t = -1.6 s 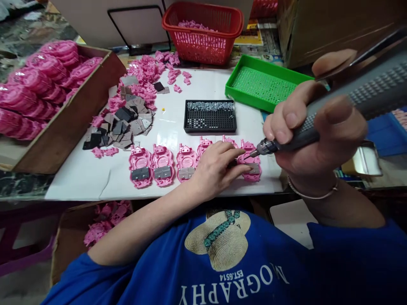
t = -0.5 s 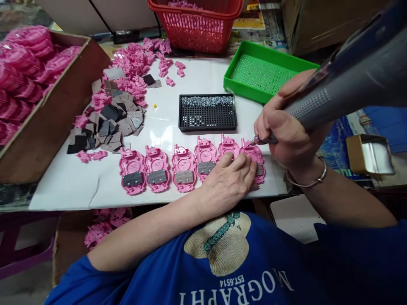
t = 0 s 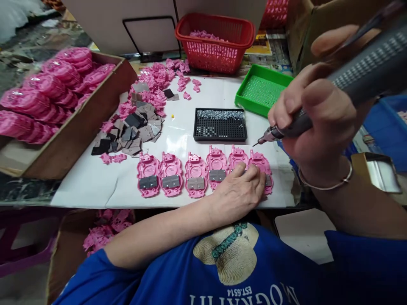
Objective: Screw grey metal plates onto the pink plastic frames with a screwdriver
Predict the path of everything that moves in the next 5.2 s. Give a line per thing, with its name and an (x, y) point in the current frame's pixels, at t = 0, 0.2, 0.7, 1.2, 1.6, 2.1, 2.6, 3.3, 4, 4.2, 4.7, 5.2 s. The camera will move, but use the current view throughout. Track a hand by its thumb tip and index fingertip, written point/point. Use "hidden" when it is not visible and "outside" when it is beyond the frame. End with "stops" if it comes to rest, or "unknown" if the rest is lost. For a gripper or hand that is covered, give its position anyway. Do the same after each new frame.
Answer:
grey electric screwdriver: (353, 85) (306, 43) (278, 55) (310, 39) (384, 110) (371, 112) (371, 107) (301, 31) (272, 58) (276, 49) (299, 92) (303, 95)
left hand: (258, 187)/(262, 174) (258, 189)/(264, 173) (257, 189)/(264, 174) (260, 191)/(264, 173) (264, 192)/(264, 172) (266, 193)/(264, 171) (267, 193)/(263, 172) (233, 189)/(240, 174) (233, 188)/(240, 174) stops
right hand: (292, 91)/(307, 87) (242, 80)/(254, 55) (225, 93)/(233, 78) (246, 77)/(257, 64) (308, 127)/(328, 101) (304, 128)/(320, 103) (288, 129)/(303, 110) (235, 77)/(247, 52) (218, 96)/(229, 79) (222, 81)/(237, 66) (247, 121)/(260, 92) (240, 128)/(248, 110)

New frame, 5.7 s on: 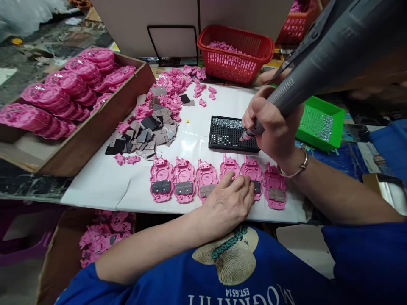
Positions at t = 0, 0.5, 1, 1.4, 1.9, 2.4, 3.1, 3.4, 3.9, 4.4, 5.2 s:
grey electric screwdriver: (318, 68) (313, 78) (328, 66) (385, 125) (372, 127) (370, 120) (324, 63) (311, 72) (318, 71) (339, 72) (303, 114)
left hand: (248, 197)/(253, 183) (248, 197)/(252, 183) (247, 196)/(252, 183) (249, 195)/(253, 182) (248, 195)/(252, 183) (249, 194)/(253, 183) (232, 194)/(233, 182) stops
right hand: (249, 101)/(258, 86) (248, 107)/(263, 89) (254, 102)/(267, 85) (298, 137)/(311, 113) (285, 144)/(297, 122) (273, 147)/(280, 133) (246, 102)/(258, 85) (245, 104)/(258, 88) (243, 106)/(259, 89) (260, 98)/(274, 78) (234, 140)/(250, 115)

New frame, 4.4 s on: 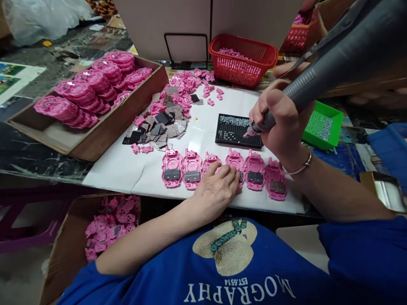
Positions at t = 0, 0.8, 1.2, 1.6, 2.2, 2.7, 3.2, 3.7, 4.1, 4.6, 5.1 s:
grey electric screwdriver: (324, 72) (298, 104) (298, 106) (298, 107) (295, 106) (306, 91) (300, 70) (301, 72) (319, 74) (312, 105) hidden
right hand: (265, 92)/(276, 77) (242, 126)/(256, 107) (244, 129)/(257, 108) (243, 127)/(256, 108) (241, 129)/(251, 115) (244, 119)/(253, 102) (245, 97)/(251, 87) (244, 99)/(253, 88) (258, 100)/(270, 84) (249, 127)/(262, 108) unknown

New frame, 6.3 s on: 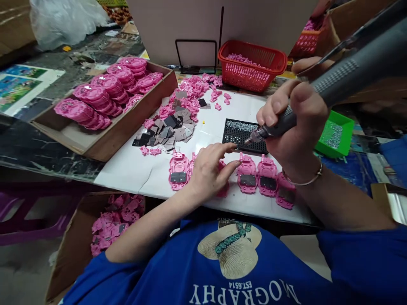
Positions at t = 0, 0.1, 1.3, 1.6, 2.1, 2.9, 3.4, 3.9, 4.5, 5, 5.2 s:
grey electric screwdriver: (340, 78) (344, 83) (334, 113) (341, 111) (342, 113) (304, 124) (285, 129) (286, 119) (335, 159) (334, 157) (328, 153)
pink plastic frame with brownish-grey plate: (222, 180) (222, 180) (222, 180) (222, 180) (222, 180) (231, 177) (231, 177) (231, 178) (232, 185) stops
pink plastic frame with black plate: (267, 176) (267, 176) (267, 176) (267, 176) (267, 176) (267, 183) (269, 186) stops
left hand: (239, 162)/(237, 151) (238, 160)/(238, 150) (230, 167)/(231, 169) (230, 167)/(230, 170) (230, 169)/(231, 169) (236, 193)/(237, 191) (236, 192)/(235, 191) (236, 191)/(235, 193) (236, 182)/(233, 182) (236, 182)/(233, 181) (236, 183)/(235, 174)
right hand: (291, 85)/(293, 102) (300, 87)/(303, 94) (287, 115)/(285, 139) (290, 119)/(291, 141) (289, 121)/(294, 115) (252, 138)/(261, 117) (235, 148)/(248, 126) (226, 149)/(234, 134) (276, 166)/(287, 136) (274, 169)/(281, 137) (268, 165)/(276, 134)

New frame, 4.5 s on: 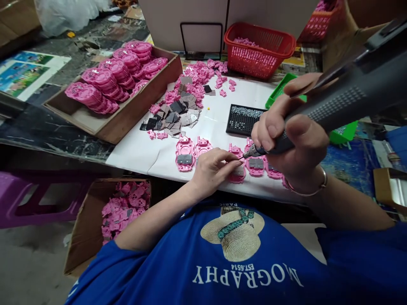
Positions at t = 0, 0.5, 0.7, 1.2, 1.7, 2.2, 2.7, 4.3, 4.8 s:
grey electric screwdriver: (340, 106) (339, 105) (334, 103) (303, 96) (303, 92) (363, 64) (328, 41) (301, 77) (292, 82)
pink plastic frame with grey plate: (203, 152) (203, 152) (203, 152) (203, 152) (203, 152) (203, 152) (204, 155) (235, 156) (235, 155)
pink plastic frame with brownish-grey plate: (237, 165) (237, 165) (237, 165) (237, 160) (236, 160) (250, 160) (254, 161) stops
pink plastic frame with dark grey plate: (255, 159) (255, 159) (255, 159) (255, 159) (255, 159) (269, 159) (272, 161) stops
pink plastic frame with black plate: (274, 165) (274, 165) (274, 165) (274, 165) (274, 165) (289, 164) (289, 169) stops
left hand: (240, 161)/(238, 162) (240, 162)/(237, 162) (241, 163)/(240, 155) (249, 182)/(240, 165) (249, 182)/(241, 165) (262, 181)/(255, 164) (207, 174)/(205, 159) (240, 173)/(239, 161) (240, 173)/(239, 162)
right hand: (284, 121)/(295, 94) (282, 123)/(289, 98) (276, 122)/(285, 97) (251, 119)/(263, 101) (241, 126)/(246, 115) (303, 79)/(317, 61) (271, 75)/(274, 64) (244, 104)/(257, 84) (238, 111)/(252, 96)

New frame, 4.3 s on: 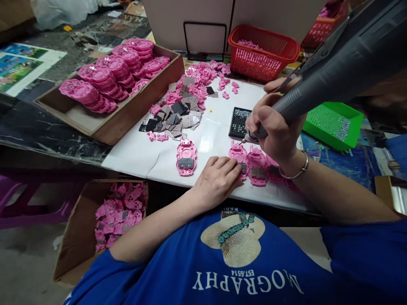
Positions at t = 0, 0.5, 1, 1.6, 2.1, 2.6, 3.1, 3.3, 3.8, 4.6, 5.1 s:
grey electric screwdriver: (318, 85) (306, 90) (310, 80) (328, 52) (325, 56) (341, 67) (324, 86) (321, 89) (348, 90) (340, 91) (310, 93)
left hand: (243, 179)/(242, 166) (243, 179)/(242, 167) (243, 179)/(242, 168) (242, 180)/(242, 167) (242, 179)/(242, 167) (244, 179)/(242, 168) (243, 179)/(242, 168) (243, 179)/(242, 168) (236, 161)/(235, 153) (247, 176)/(241, 161) (247, 179)/(242, 162)
right hand: (254, 111)/(268, 90) (246, 117)/(261, 102) (239, 120)/(250, 110) (264, 88)/(272, 74) (262, 92)/(269, 79) (275, 90)/(287, 73) (260, 111)/(271, 95) (257, 113)/(269, 98) (285, 106)/(292, 88) (271, 111)/(287, 87) (252, 116)/(265, 99)

